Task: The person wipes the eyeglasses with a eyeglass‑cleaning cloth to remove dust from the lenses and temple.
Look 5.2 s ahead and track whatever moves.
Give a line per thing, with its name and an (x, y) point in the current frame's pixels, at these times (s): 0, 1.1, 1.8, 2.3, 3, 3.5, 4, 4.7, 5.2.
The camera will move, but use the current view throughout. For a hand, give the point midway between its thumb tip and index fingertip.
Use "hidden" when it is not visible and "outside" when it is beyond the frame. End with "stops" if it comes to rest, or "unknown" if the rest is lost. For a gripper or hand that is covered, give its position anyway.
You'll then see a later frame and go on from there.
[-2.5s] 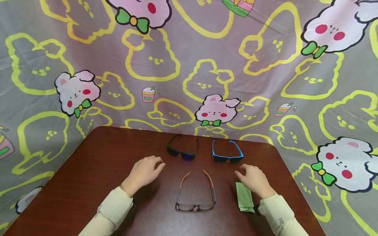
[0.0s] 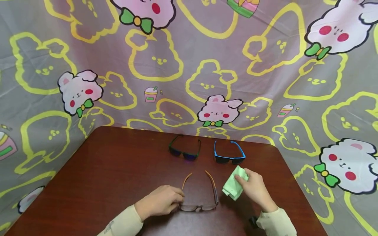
clear eyeglasses with orange temples: (198, 206) (200, 206) (203, 189) (200, 174) (198, 168) stops
light green cleaning cloth: (234, 183) (232, 181) (231, 174) (232, 167) (220, 161) (215, 165) stops
left hand: (181, 205) (184, 204) (188, 191) (182, 179) (180, 173) (180, 171) stops
right hand: (237, 178) (233, 175) (234, 171) (236, 166) (221, 163) (216, 169) (213, 171) (217, 168) (218, 171)

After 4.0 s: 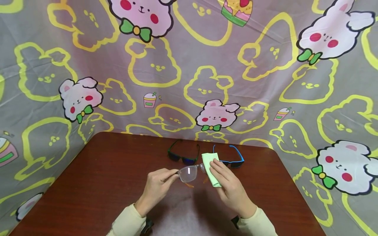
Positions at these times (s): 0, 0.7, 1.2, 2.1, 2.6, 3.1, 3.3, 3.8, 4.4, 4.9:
light green cleaning cloth: (211, 168) (213, 165) (214, 167) (211, 169) (217, 165) (212, 167) (212, 168) (213, 168) (206, 172) (202, 175)
left hand: (179, 174) (180, 176) (178, 174) (182, 176) (179, 172) (183, 171) (184, 171) (187, 170) stops
right hand: (212, 175) (215, 171) (216, 175) (215, 176) (221, 172) (214, 174) (214, 174) (212, 171) (205, 174) (202, 177)

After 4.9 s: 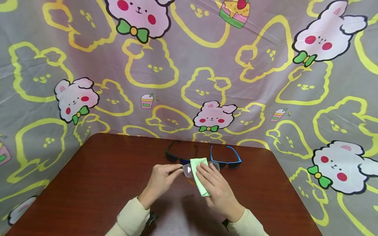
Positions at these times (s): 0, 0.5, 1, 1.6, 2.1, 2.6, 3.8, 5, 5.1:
light green cleaning cloth: (200, 176) (203, 175) (196, 176) (200, 174) (194, 176) (203, 173) (219, 170) (219, 167) (219, 167)
right hand: (200, 178) (202, 178) (193, 180) (198, 179) (191, 180) (206, 178) (219, 168) (218, 172) (218, 172)

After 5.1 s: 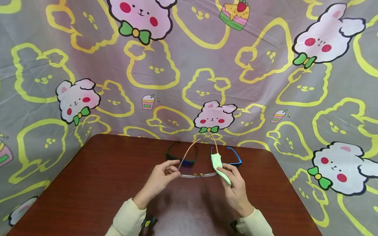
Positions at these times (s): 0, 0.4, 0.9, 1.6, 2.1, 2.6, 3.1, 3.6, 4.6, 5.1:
light green cleaning cloth: (219, 168) (218, 169) (218, 169) (205, 175) (205, 170) (210, 169) (208, 170) (211, 168) (207, 174) (199, 178)
right hand: (218, 172) (218, 173) (218, 172) (207, 184) (204, 177) (208, 175) (207, 179) (208, 177) (210, 177) (202, 182)

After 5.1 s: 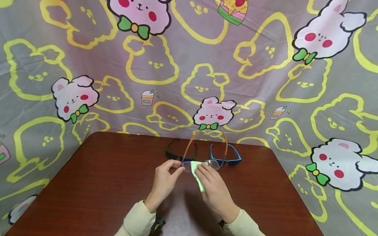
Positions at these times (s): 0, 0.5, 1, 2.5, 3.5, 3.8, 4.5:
clear eyeglasses with orange temples: (200, 164) (204, 167) (204, 167) (205, 172) (190, 162) (194, 167) (197, 167)
light green cleaning cloth: (198, 173) (198, 175) (196, 178) (194, 179) (217, 179) (224, 169) (219, 163)
left hand: (184, 167) (186, 169) (185, 168) (186, 169) (173, 163) (177, 167) (180, 168)
right hand: (200, 178) (202, 178) (199, 180) (196, 182) (218, 179) (228, 170) (220, 168)

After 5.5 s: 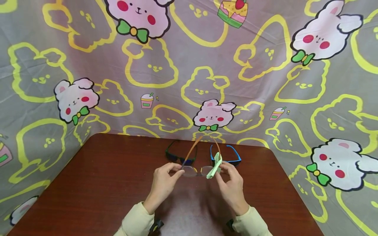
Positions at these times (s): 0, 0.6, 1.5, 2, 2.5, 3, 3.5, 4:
clear eyeglasses with orange temples: (199, 168) (201, 171) (198, 178) (195, 179) (189, 178) (191, 181) (189, 182) (188, 185)
light green cleaning cloth: (216, 166) (217, 169) (227, 164) (233, 161) (228, 162) (209, 169) (197, 171) (194, 174)
left hand: (183, 170) (185, 171) (184, 176) (182, 175) (179, 172) (184, 173) (187, 175) (188, 177)
right hand: (217, 170) (219, 171) (230, 166) (237, 163) (233, 161) (210, 169) (196, 172) (192, 174)

